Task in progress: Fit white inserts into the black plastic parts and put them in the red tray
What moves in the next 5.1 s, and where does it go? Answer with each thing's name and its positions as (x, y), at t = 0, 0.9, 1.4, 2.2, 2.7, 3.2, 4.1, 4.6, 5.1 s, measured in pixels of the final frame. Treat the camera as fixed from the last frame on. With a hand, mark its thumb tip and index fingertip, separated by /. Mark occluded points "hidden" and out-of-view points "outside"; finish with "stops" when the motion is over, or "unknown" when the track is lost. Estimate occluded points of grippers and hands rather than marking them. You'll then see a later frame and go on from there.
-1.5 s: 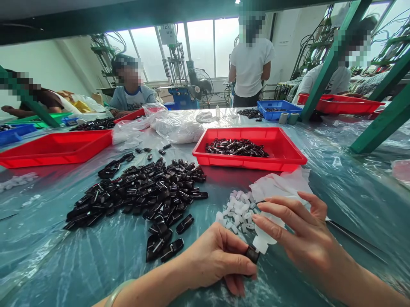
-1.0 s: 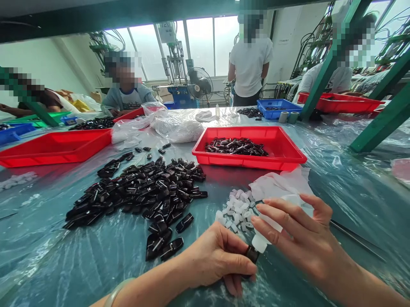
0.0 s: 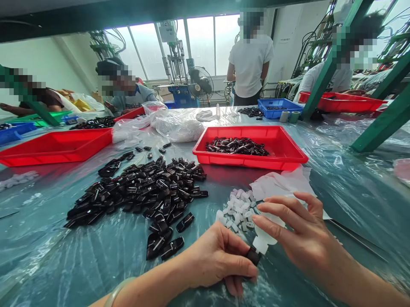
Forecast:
small white glue bottle: (268, 230) (269, 231) (270, 232) (277, 202) (305, 176) (309, 173) stops
black plastic part: (254, 256) (253, 255) (254, 256) (252, 256) (250, 251) (250, 257) (251, 259) (249, 247) (248, 247)
left hand: (264, 272)/(258, 282) (264, 270)/(259, 280) (264, 271)/(260, 281) (263, 275)/(261, 271) (260, 272)/(262, 268) (258, 275)/(264, 263) (257, 275)/(263, 262) (261, 265)/(259, 264) (261, 264)/(259, 257)
right hand: (271, 226)/(257, 225) (271, 226)/(258, 225) (273, 225)/(258, 226) (271, 209)/(266, 192) (291, 180)/(300, 179) (304, 173)/(335, 151) (262, 224)/(250, 215) (263, 227)/(258, 229) (265, 222)/(258, 230)

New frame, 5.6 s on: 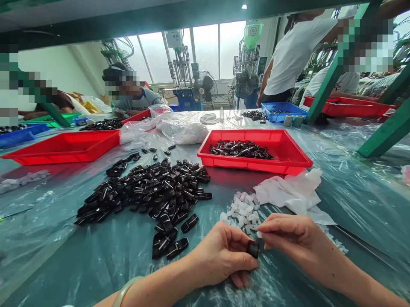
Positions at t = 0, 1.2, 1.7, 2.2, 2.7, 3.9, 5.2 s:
black plastic part: (252, 250) (251, 253) (253, 257) (251, 251) (251, 252) (258, 258) (257, 264)
white plastic insert: (259, 235) (250, 245) hidden hidden hidden hidden hidden
left hand: (267, 265)/(264, 262) (259, 268)/(260, 267) (262, 273)/(264, 270) (264, 268)/(259, 265) (262, 269)/(261, 268) (266, 274)/(269, 267) (262, 280)/(280, 276)
right hand: (263, 234)/(258, 243) (255, 248)/(256, 264) (256, 252)/(265, 273) (302, 220)/(307, 235) (295, 221)/(301, 233) (265, 241)/(269, 252) (260, 263)/(263, 262)

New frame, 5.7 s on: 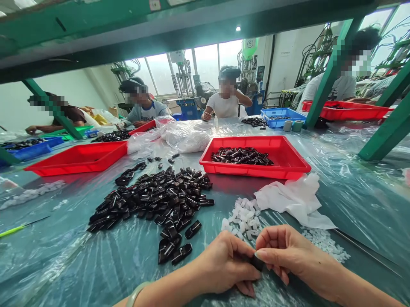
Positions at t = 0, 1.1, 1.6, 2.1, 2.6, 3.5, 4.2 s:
black plastic part: (182, 254) (182, 254) (181, 246) (222, 251) (225, 238) (241, 240) (247, 251)
left hand: (264, 276)/(270, 278) (224, 207)/(223, 202) (178, 265)/(185, 271) (223, 252)/(227, 249) (227, 260)/(229, 259) (242, 243)/(243, 250) (249, 234)/(258, 252)
right hand: (254, 253)/(258, 256) (252, 255)/(251, 254) (251, 264)/(252, 262) (253, 262)/(249, 256) (255, 265)/(251, 261) (255, 260)/(250, 260) (255, 268)/(253, 279)

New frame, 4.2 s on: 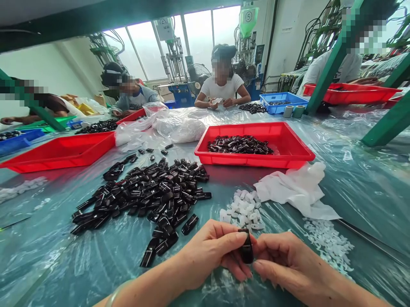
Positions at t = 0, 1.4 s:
left hand: (250, 233)/(259, 251) (248, 236)/(256, 243)
right hand: (256, 268)/(254, 279) (296, 192)/(305, 170)

